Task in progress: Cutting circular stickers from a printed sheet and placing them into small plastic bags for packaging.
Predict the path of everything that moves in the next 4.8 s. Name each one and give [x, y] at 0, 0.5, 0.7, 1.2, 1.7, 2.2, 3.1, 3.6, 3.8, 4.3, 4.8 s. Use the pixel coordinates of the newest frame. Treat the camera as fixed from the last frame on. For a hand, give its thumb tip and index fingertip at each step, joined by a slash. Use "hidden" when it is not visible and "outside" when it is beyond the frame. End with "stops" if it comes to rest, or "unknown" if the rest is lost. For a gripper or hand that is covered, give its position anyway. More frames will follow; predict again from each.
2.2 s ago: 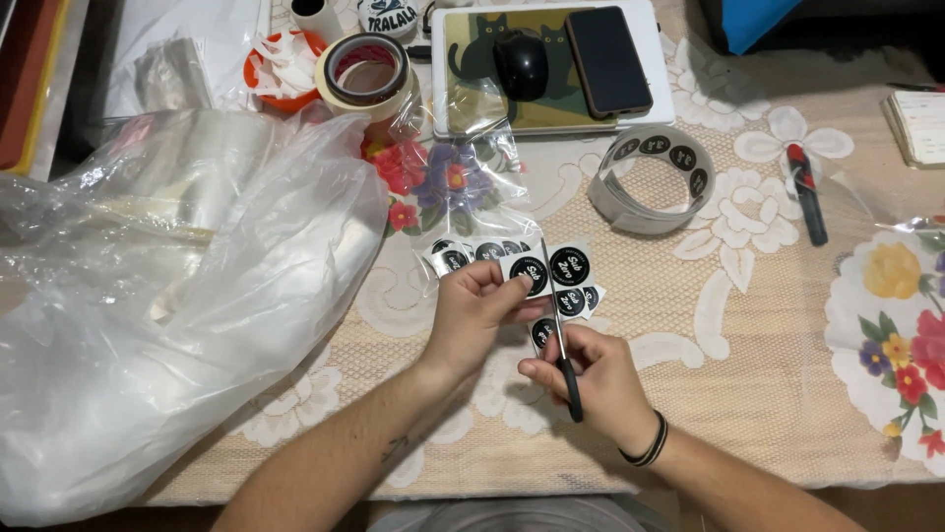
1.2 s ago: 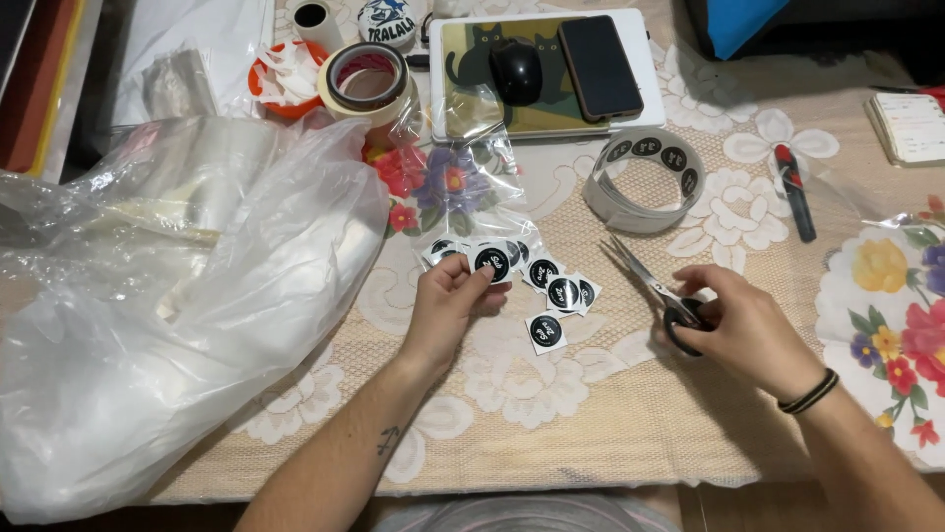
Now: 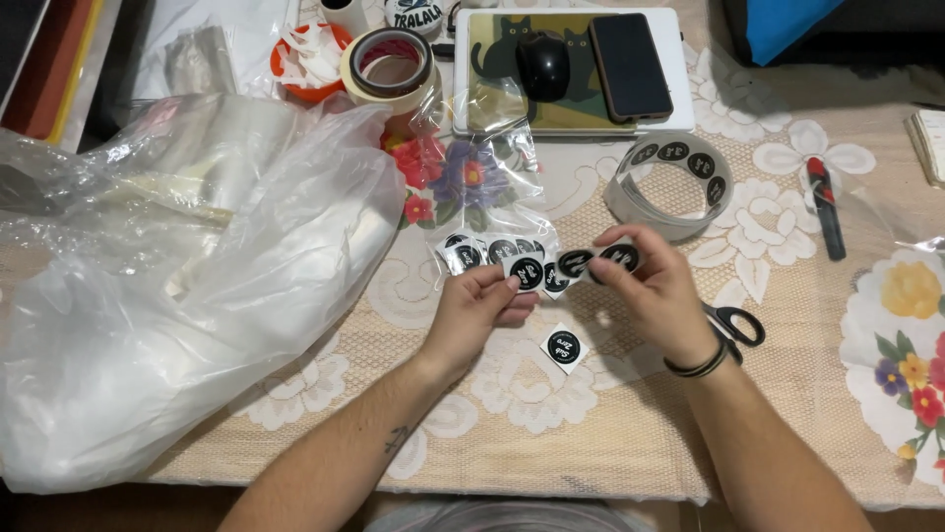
small stack of cut round black stickers: [526, 273] [542, 289] [519, 275] [500, 259] [499, 256] [508, 263] [543, 285] [536, 273] [549, 278] [565, 269] [562, 271]
left hand: [516, 276]/[527, 274] [533, 294]/[532, 308] [513, 277]/[521, 283] [493, 265]/[493, 247] [491, 262]/[489, 244] [500, 267]/[496, 256] [531, 297]/[528, 280] [520, 285]/[516, 265] [533, 295]/[533, 276] [490, 134]/[473, 92] [465, 105]/[469, 89]
right hand: [585, 269]/[588, 244] [526, 310]/[535, 241] [548, 275]/[575, 233] [539, 299]/[552, 259] [558, 346]/[545, 325] [557, 348]/[547, 325] [560, 279]/[566, 257] [573, 265]/[582, 249] [564, 270]/[571, 248] [571, 266]/[570, 241] [567, 270]/[567, 249]

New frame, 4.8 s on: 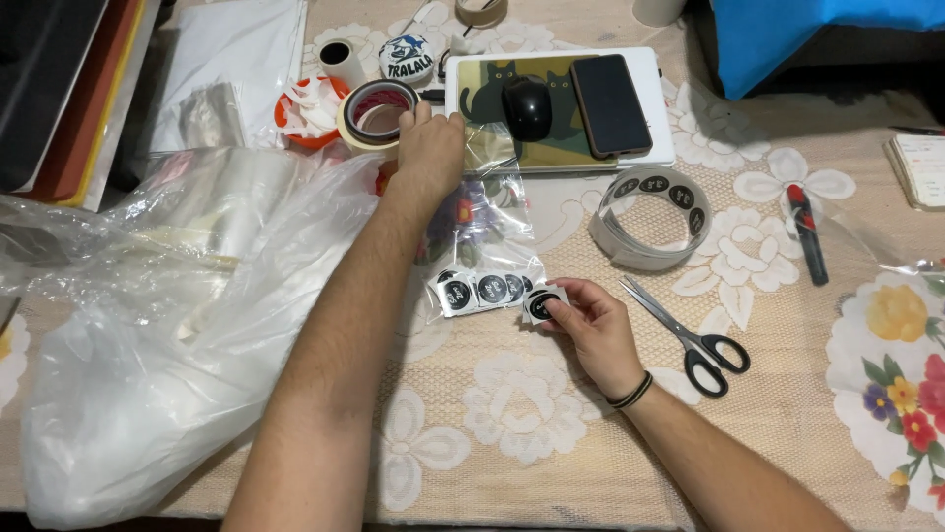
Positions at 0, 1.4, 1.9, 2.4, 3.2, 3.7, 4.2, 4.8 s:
small clear plastic bag of stickers: [480, 222] [474, 254] [464, 252] [463, 203] [423, 167] [421, 179] [414, 173] [408, 172]
small stack of cut round black stickers: [545, 304] [504, 155] [496, 187] hidden hidden hidden hidden hidden
left hand: [451, 147]/[455, 132] [490, 192]/[463, 160] [489, 167]/[468, 117] [452, 160]/[443, 142] [409, 134]/[413, 135] [403, 134]/[407, 136] [403, 132]/[404, 135] [410, 138]/[402, 149]
right hand: [549, 304]/[550, 283] [514, 145]/[511, 135] [512, 187]/[505, 167] [590, 36]/[616, 47] [578, 108]/[647, 92] [653, 91]/[645, 112] [618, 118]/[635, 116] [596, 50]/[576, 44]

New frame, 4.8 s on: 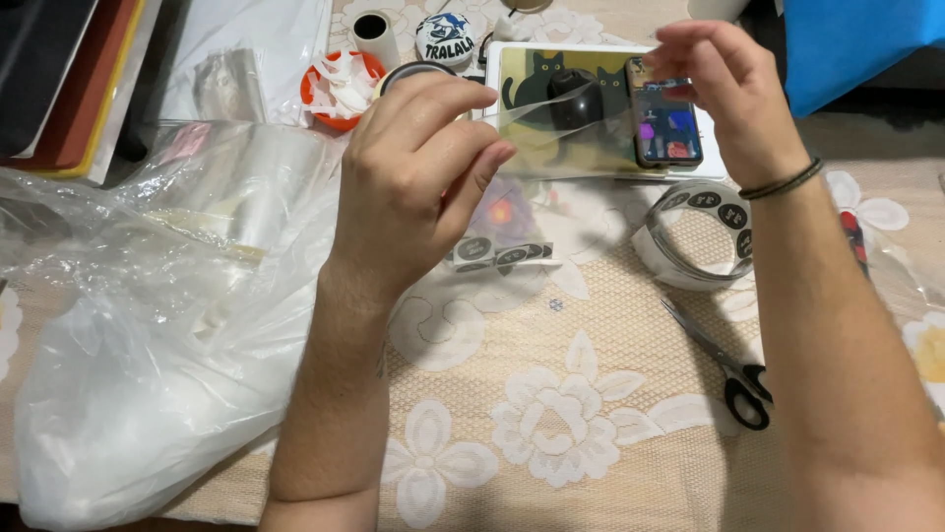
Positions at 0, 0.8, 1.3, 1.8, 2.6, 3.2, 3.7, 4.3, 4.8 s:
black-handled scissors: [729, 366] [729, 366] [729, 366] [729, 366] [729, 366] [733, 382] [735, 394] [685, 439] [676, 407]
small clear plastic bag of stickers: [529, 185] [598, 262] [549, 270] [525, 250] stops
short strip of Sub Zero stickers: hidden hidden hidden hidden [802, 264] [648, 293] [599, 287] [596, 304] [599, 308]
left hand: [507, 138]/[488, 148] [551, 238]/[536, 227] [528, 184]/[523, 163] [572, 163]/[552, 113] [672, 327]/[679, 365] [716, 343]/[680, 400] [686, 324]/[693, 341] [675, 320]/[683, 343] [680, 314]/[691, 310]
right hand: [694, 51]/[662, 40] [667, 189]/[653, 187] [660, 241]/[676, 199] [695, 285]/[708, 265] [889, 402]/[855, 394] [753, 337]/[760, 282] [741, 404]/[739, 374] [632, 483]/[655, 419] [618, 422]/[639, 405]

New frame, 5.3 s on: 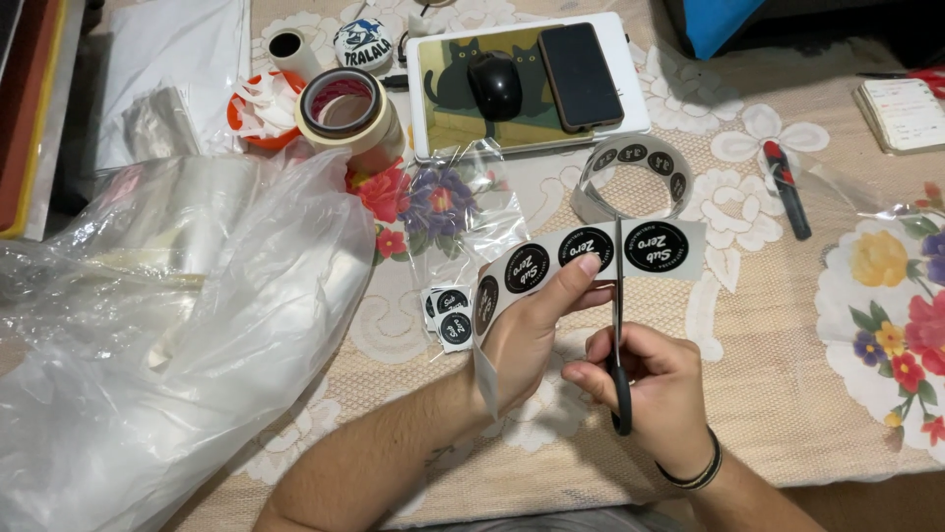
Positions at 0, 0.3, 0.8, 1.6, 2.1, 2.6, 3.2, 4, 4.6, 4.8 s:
black-handled scissors: [617, 347] [626, 354] [622, 378] [575, 358] [656, 309] [604, 399] [580, 369] [590, 368] [563, 398] [564, 398]
short strip of Sub Zero stickers: [526, 267] [542, 271] [507, 277] [511, 285] [510, 302] [523, 270] [537, 290] [522, 289] [533, 299] [527, 299]
left hand: [587, 260]/[609, 258] [561, 280]/[513, 251] [529, 282]/[530, 276] [535, 290]/[542, 285] [549, 305]/[553, 299] [533, 285]/[461, 275] [546, 304]/[476, 292] [503, 300]/[491, 321] [519, 309]/[501, 335] [521, 310]/[497, 338]
right hand: [565, 373]/[592, 365] [579, 371]/[604, 375] [573, 390]/[587, 379] [526, 377]/[558, 380] [583, 317]/[609, 320] [550, 418]/[558, 385] [528, 391]/[556, 384] [538, 381]/[562, 382] [510, 407]/[539, 401] [513, 407]/[544, 405]

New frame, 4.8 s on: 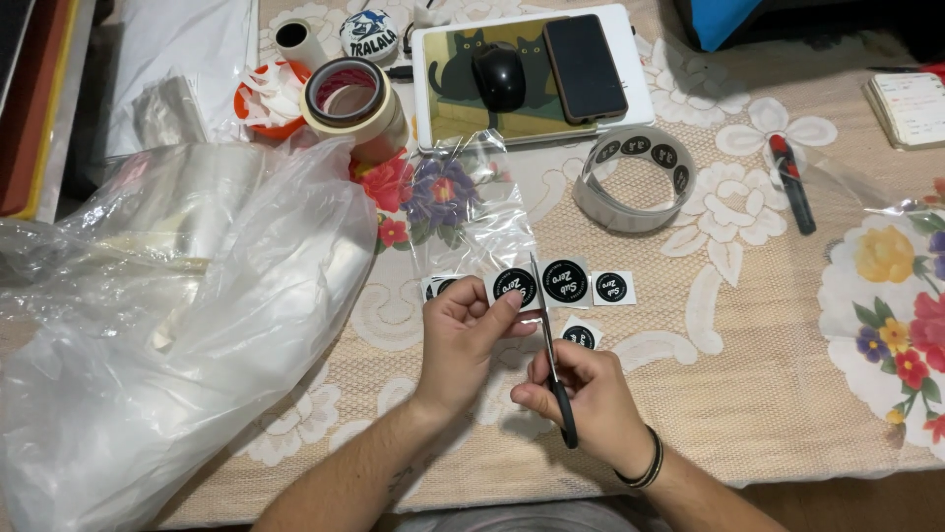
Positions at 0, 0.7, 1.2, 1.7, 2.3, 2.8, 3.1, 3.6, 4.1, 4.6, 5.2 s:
black-handled scissors: [552, 369] [594, 350] [714, 299] [716, 337] stops
short strip of Sub Zero stickers: [526, 285] [505, 280] [486, 277] [492, 287] [512, 313] [517, 311] [518, 312] [516, 309] [518, 307] [537, 317] [556, 293]
single cut round black sticker: [611, 288] [611, 288] [611, 288] [611, 288] [611, 288] [611, 288] [611, 288] [604, 307] [581, 345] hidden hidden
single cut round black sticker: [579, 283] [579, 283] [579, 283] [579, 283] [579, 283] [586, 275] [622, 299] [597, 324] [571, 357] hidden hidden
left hand: [519, 296]/[495, 324] [507, 286]/[501, 298] [492, 280]/[487, 265] [497, 287]/[503, 265] [500, 291]/[517, 277] [518, 314]/[524, 275] [520, 316]/[528, 276] [496, 275]/[523, 274] [517, 306]/[528, 273] [546, 328]/[550, 282] [448, 190]/[462, 165]
right hand: [510, 392]/[541, 392] [550, 378]/[563, 353] [704, 329]/[699, 308] [563, 282]/[572, 260] [609, 286]/[615, 244] [592, 273]/[595, 244] [623, 293]/[618, 270] [597, 317]/[603, 288] [582, 359]/[583, 332] [537, 331]/[528, 299] [555, 302]/[544, 288]

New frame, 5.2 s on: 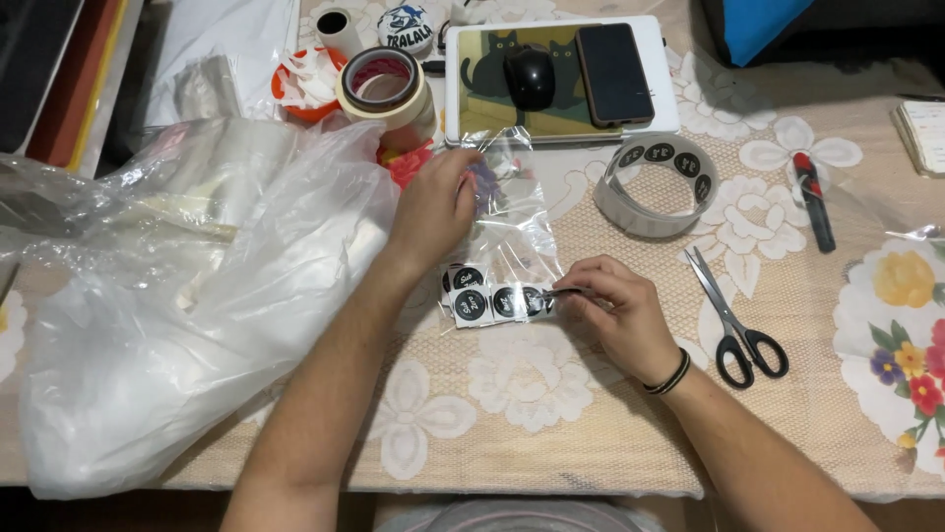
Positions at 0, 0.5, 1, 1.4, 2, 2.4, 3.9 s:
small clear plastic bag of stickers: [498, 231] [498, 237] [508, 248] [513, 273] [521, 276] [507, 225] [476, 182]
short strip of Sub Zero stickers: [567, 291] [567, 286] [602, 249] [553, 204] hidden hidden hidden
left hand: [469, 183]/[484, 159] [475, 151]/[473, 140] [522, 202]/[486, 196] [542, 267]/[488, 242] [547, 274]/[484, 243] [474, 128]/[439, 160] [615, 316]/[608, 349]
right hand: [565, 300]/[556, 285] [564, 293]/[553, 284] [606, 246]/[609, 243] [556, 215]/[561, 198] [562, 244]/[557, 209] [704, 110]/[730, 109] [528, 243]/[515, 224]

